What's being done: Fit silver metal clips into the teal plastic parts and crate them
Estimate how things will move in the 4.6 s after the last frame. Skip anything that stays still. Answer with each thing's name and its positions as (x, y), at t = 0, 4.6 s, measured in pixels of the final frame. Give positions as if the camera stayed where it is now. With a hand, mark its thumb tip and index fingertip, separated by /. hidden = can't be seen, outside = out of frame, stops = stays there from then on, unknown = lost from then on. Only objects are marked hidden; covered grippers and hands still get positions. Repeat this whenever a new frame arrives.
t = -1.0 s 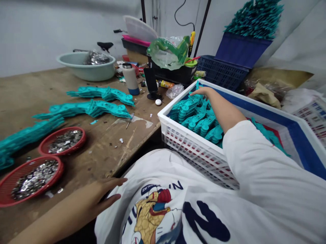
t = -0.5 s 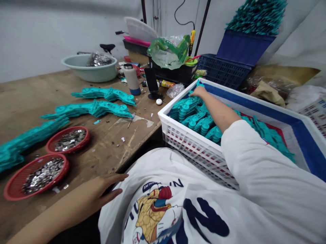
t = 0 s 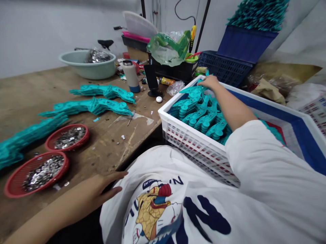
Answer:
left hand: (121, 183)/(129, 176) (132, 208)/(132, 202)

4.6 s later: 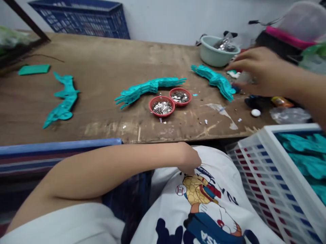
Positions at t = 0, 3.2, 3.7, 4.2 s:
long stack of teal plastic parts: (150, 86) outside outside outside
left hand: (193, 175)/(190, 170) (183, 150)/(185, 146) (303, 192)/(284, 184) outside
right hand: (215, 86)/(202, 75) outside outside outside

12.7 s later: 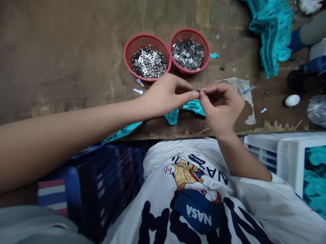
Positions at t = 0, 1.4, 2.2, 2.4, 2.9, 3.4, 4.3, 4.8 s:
small silver metal clip: (198, 91) (200, 77) (196, 65) (195, 61) (192, 53) (200, 53) (216, 45) (233, 34)
left hand: (196, 93)/(195, 95) (190, 77)/(195, 79) unknown
right hand: (202, 91)/(199, 94) (203, 75)/(199, 69) (180, 54)/(187, 56) (183, 45)/(193, 49) (188, 45)/(190, 56) (199, 49)/(191, 60) (212, 33)/(206, 44) (224, 17)/(225, 29)

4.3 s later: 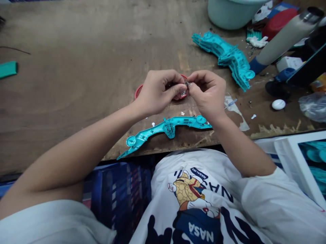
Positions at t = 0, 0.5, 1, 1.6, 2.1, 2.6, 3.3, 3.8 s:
small silver metal clip: (186, 83) (196, 76) (200, 107) (191, 118) (190, 118) hidden hidden hidden
small silver metal clip: hidden hidden hidden hidden (153, 92) (166, 91) (165, 90) (167, 85)
left hand: (189, 86)/(182, 91) (194, 85)/(179, 96) (162, 91)/(167, 92) (149, 102)/(151, 100) (156, 96)/(154, 93) (169, 90)/(162, 87) (170, 88)/(162, 90) (150, 102)/(155, 100)
right hand: (182, 79)/(183, 83) (187, 71)/(191, 75) (195, 106)/(198, 106) (188, 121)/(186, 119) (187, 121)/(185, 120) (170, 92)/(167, 92) (162, 95)/(161, 94) (161, 89)/(162, 89)

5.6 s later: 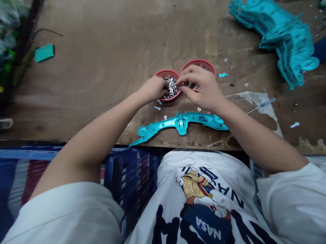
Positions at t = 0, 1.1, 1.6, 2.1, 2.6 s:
single teal plastic part: (181, 122) (181, 122) (181, 122) (181, 122) (169, 121)
small silver metal clip: (176, 84) (179, 87) (176, 77) (186, 82) (201, 115)
left hand: (164, 90)/(167, 91) (162, 89)/(165, 92) (177, 78)/(172, 74) (192, 82)/(182, 83) (191, 136)/(201, 122)
right hand: (175, 86)/(172, 86) (178, 90)/(177, 90) (174, 79)/(173, 76) (177, 82)/(180, 83) (199, 114)/(198, 117)

